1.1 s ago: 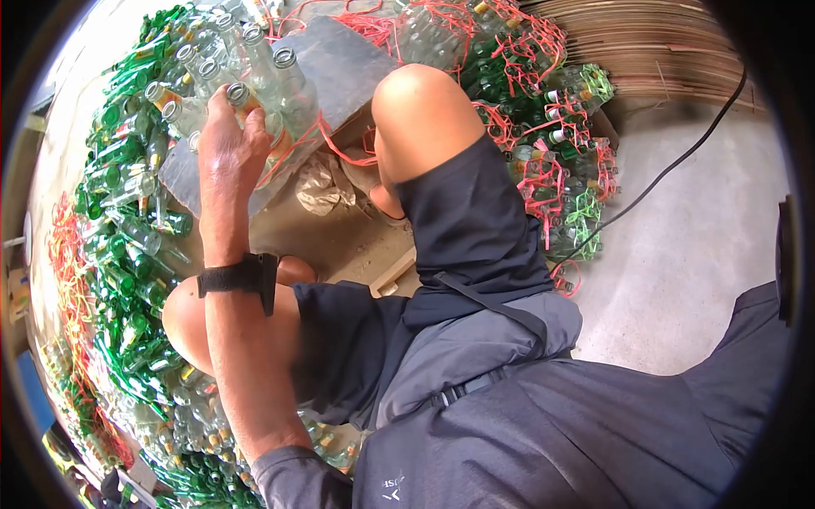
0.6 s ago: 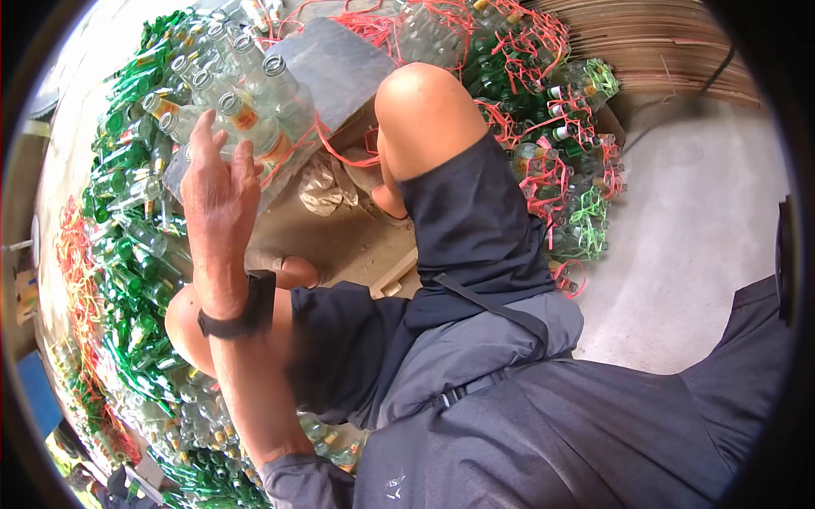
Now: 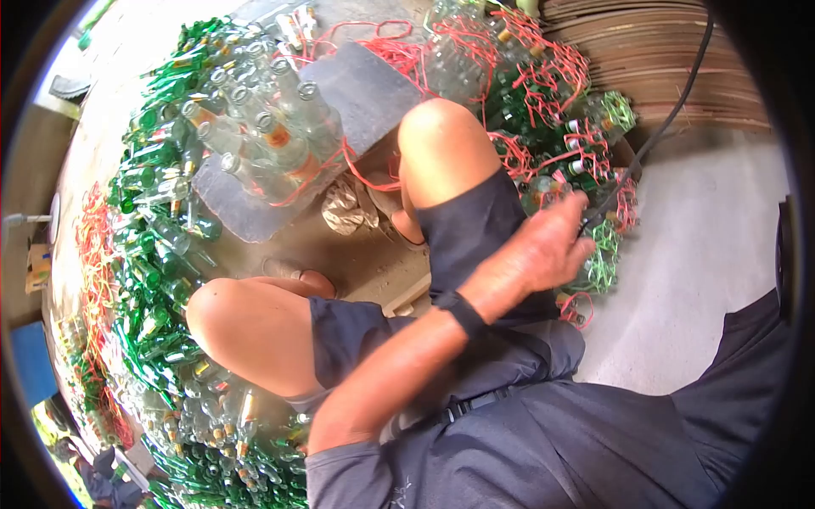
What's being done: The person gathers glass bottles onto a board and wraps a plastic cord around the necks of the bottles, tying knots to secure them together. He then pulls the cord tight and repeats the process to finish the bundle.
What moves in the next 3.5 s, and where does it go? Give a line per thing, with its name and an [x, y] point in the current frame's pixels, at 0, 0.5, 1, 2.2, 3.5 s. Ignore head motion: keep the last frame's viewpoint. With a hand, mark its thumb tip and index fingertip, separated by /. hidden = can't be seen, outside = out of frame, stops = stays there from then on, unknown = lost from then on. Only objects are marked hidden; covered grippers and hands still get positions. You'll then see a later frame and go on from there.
clear glass bottle: hidden outside [242, 72] [237, 105] [233, 98]
black cable: [641, 155] [634, 144] [460, 197] [425, 179] [425, 179]
left hand: [590, 237]/[585, 198] [614, 257]/[603, 288] [459, 235]/[467, 247] [287, 135]/[257, 118] [288, 138]/[271, 127]
right hand: [420, 11]/outside outside [234, 50]/[222, 42] [232, 95]/[227, 81] [226, 84]/[228, 71]

